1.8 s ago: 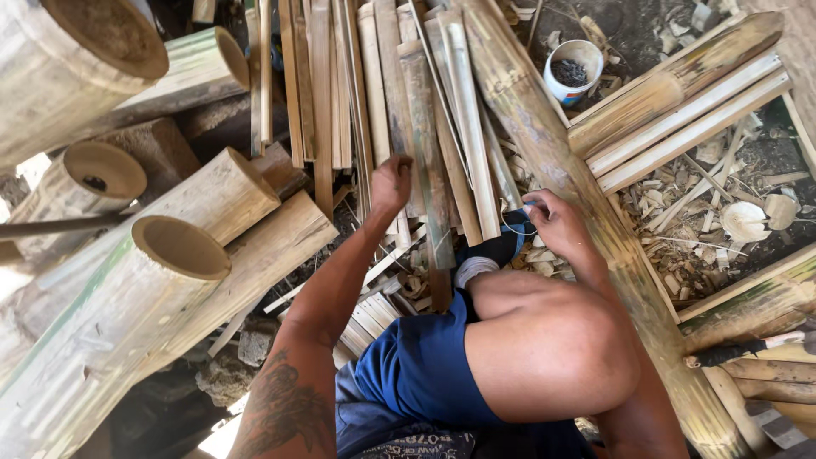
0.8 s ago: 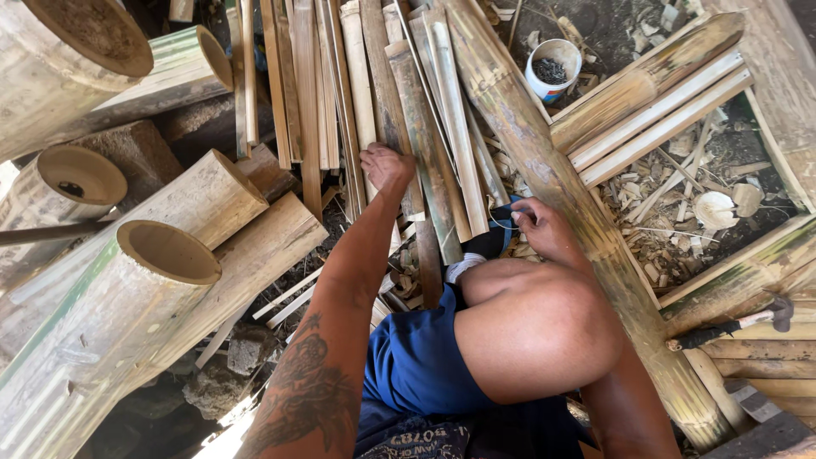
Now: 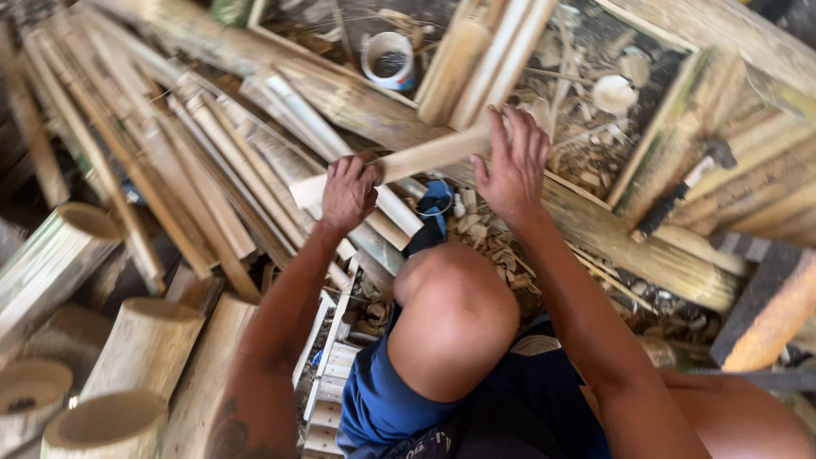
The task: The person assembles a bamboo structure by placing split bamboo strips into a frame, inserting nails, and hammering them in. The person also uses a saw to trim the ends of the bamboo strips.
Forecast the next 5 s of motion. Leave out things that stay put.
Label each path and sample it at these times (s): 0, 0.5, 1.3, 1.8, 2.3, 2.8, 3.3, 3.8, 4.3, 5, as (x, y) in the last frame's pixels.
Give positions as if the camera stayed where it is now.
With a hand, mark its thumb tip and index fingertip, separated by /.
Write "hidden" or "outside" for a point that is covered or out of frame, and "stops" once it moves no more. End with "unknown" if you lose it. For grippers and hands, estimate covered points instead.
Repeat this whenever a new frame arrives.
flat tan bamboo strip: (402, 163) (540, 53) (544, 43) (540, 49) (539, 47) (628, 110) (697, 246) (705, 250) (711, 248) (722, 325)
blue-handled machete: hidden (721, 358) (721, 358) (721, 358) (721, 358) (721, 358) (719, 346) (763, 294) (761, 288) (794, 331)
left hand: (372, 186)/(377, 170) (517, 82)/(551, 83) (495, 98)/(550, 84) (492, 105)/(530, 97) (488, 103)/(525, 97) (607, 184)/(637, 162) (718, 295)/(716, 262) (719, 304)/(718, 273) (714, 294)/(725, 261) (664, 316)/(654, 301)
right hand: (478, 156)/(495, 115) (511, 113)/(513, 113) (541, 85)/(539, 81) (549, 92)/(545, 93) (594, 81)/(588, 82) (728, 262)/(743, 266) (668, 337)/(666, 351) (701, 327)/(724, 330) (698, 320)/(712, 325) (719, 344)/(730, 356)

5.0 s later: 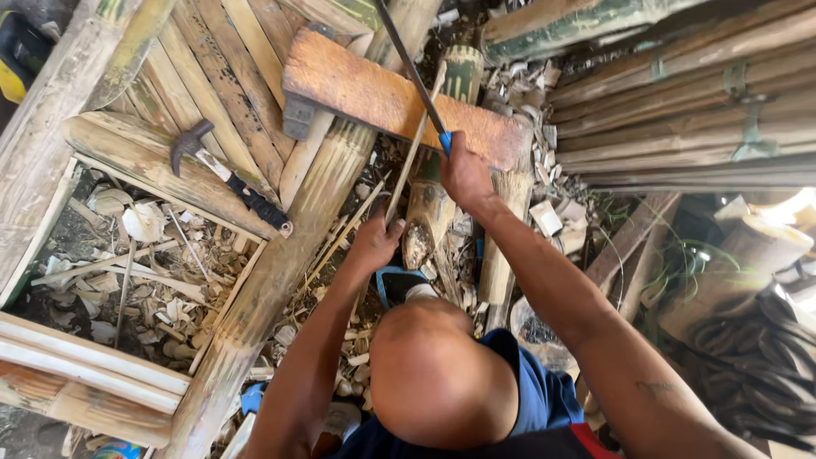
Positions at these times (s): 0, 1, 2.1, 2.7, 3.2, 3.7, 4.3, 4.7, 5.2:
flat tan bamboo strip: (413, 150) (421, 150) (47, 340) (107, 321) (118, 322) (111, 323) (111, 325) (103, 341) (102, 340)
blue-handled machete: (416, 79) (450, 71) (433, 207) stops
claw hammer with black grip: (226, 176) (226, 176) (226, 176) (226, 176) (226, 176) (226, 176) (226, 176) (226, 176) (200, 235)
left hand: (403, 220)/(389, 211) (399, 238)/(398, 220) outside outside outside outside outside/(101, 445) (109, 444)/(110, 441) (145, 440)/(141, 442)
right hand: (438, 151)/(452, 139) (469, 145)/(485, 140) outside (132, 407)/(130, 398) (126, 412)/(123, 403) (124, 412)/(118, 401) (124, 410)/(120, 401) (130, 336)/(111, 324) (224, 304)/(222, 287)

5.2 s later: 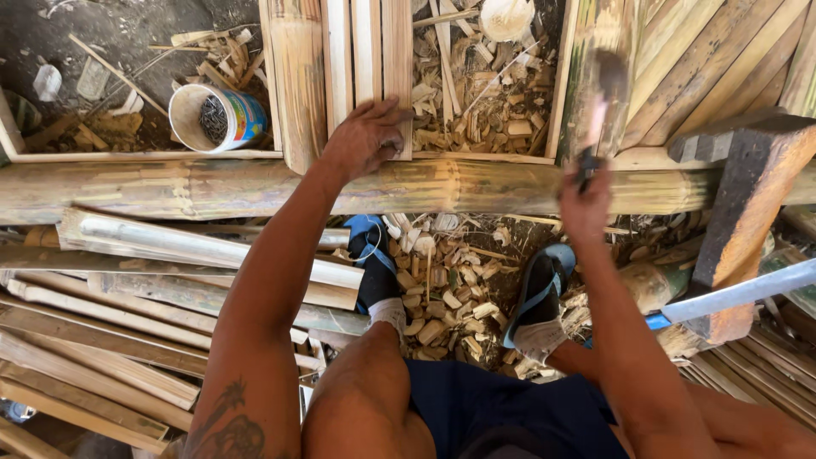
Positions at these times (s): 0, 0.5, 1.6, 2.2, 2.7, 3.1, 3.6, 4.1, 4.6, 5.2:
flat tan bamboo strip: (396, 66) (393, 64) (393, 64) (389, 59) (388, 22) (388, 22) (388, 22) (388, 22) (388, 36) (388, 32)
claw hammer with black grip: (594, 128) (436, 201) (454, 204) (425, 164) (361, 99) (363, 89) (384, 66) outside outside outside
left hand: (389, 153)/(392, 151) (389, 159)/(393, 152) (383, 139)/(405, 118) (373, 133)/(384, 109) (173, 70)/(168, 64) (196, 116)/(195, 115) (190, 6)/(193, 17) outside outside (408, 6)/outside
right hand: (573, 174)/(583, 165) (450, 221)/(456, 220) (447, 219)/(443, 216) (427, 190)/(433, 191) (375, 140)/(385, 147) (373, 135)/(386, 140) (384, 123)/(388, 129) outside/(454, 3) outside outside

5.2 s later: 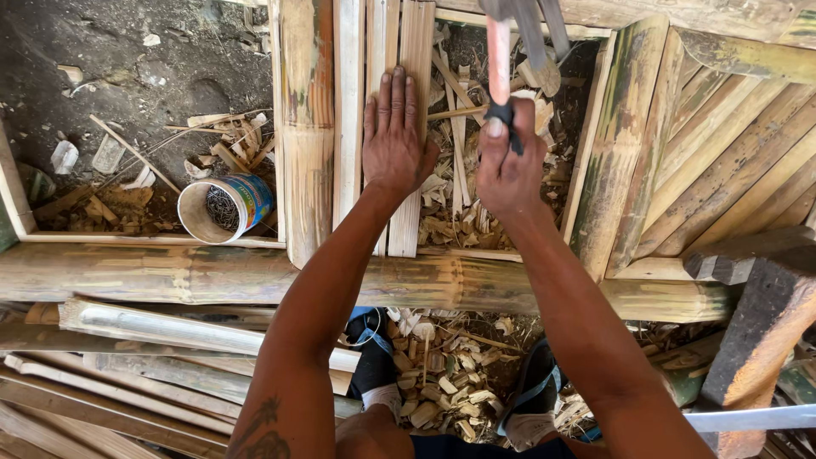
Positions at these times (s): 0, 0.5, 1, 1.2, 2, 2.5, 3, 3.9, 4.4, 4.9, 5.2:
flat tan bamboo strip: (411, 128) (410, 130) (400, 130) (388, 138) stops
pale grooved bamboo strip: hidden hidden hidden hidden outside outside outside outside outside outside (284, 375)
claw hammer with black grip: (498, 74) (454, 63) (594, 127) (661, 179) (616, 209) stops
left hand: (435, 136)/(405, 78) (430, 138)/(403, 78) (432, 147)/(399, 90) (425, 167)/(394, 110) outside outside outside outside outside outside (297, 380)/(298, 326)
right hand: (496, 121)/(493, 120) (465, 107)/(470, 103) (582, 180)/(593, 173) (643, 226)/(670, 219) (309, 423)/(299, 405) (323, 426)/(317, 410) (336, 426)/(330, 408) (347, 448)/(342, 429) (358, 440)/(351, 420) (368, 446)/(361, 428) (488, 326)/(518, 305)

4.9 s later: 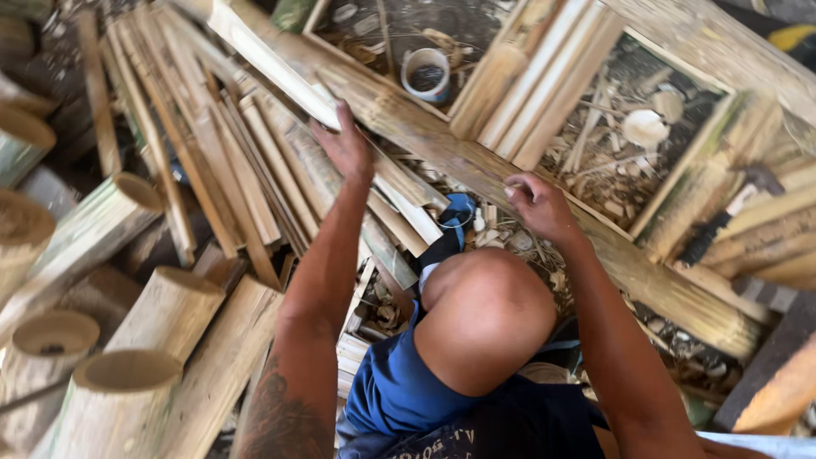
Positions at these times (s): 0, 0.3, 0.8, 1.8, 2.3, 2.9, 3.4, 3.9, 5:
pale grooved bamboo strip: (291, 79) (523, 81) (648, 77) (655, 75) (655, 73) (655, 74) (726, 43) outside (782, 336)
blue-handled machete: (759, 445) (759, 445) (759, 445) (759, 445) (759, 445) (759, 445) (759, 445) (790, 416) (781, 365)
left hand: (341, 104)/(310, 119) (507, 108)/(539, 67) (615, 81)/(650, 101) (595, 111)/(639, 122) (580, 137)/(629, 131) (578, 139)/(630, 132) (653, 162)/(703, 138) (789, 318)/outside (769, 388)/(770, 354)
right hand: (508, 194)/(508, 182) (661, 135)/(699, 122) (593, 149)/(592, 155) (602, 138)/(601, 143) (626, 144)/(624, 138) (610, 152)/(599, 153) (681, 159)/(675, 159) outside (741, 401)/(751, 408)

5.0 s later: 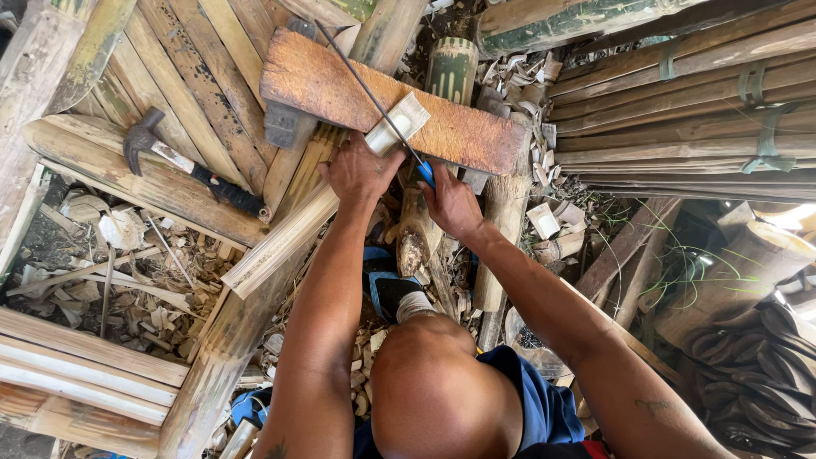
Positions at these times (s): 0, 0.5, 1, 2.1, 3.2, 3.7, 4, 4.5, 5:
pale grooved bamboo strip: (325, 195) (331, 183) (402, 180) (409, 174) outside (55, 403) (66, 402) stops
blue-handled machete: (379, 107) (383, 101) (406, 62) (453, 118) (487, 219) stops
left hand: (401, 157)/(364, 144) (334, 209)/(306, 171) (391, 240)/(388, 221) (388, 245)/(379, 219) outside outside outside outside outside
right hand: (424, 183)/(431, 164) (429, 176)/(439, 163) (442, 158)/(454, 144) (457, 175)/(473, 165) outside (117, 414)/(127, 395) (119, 416)/(124, 392) (119, 410)/(129, 397) (109, 409)/(111, 388)

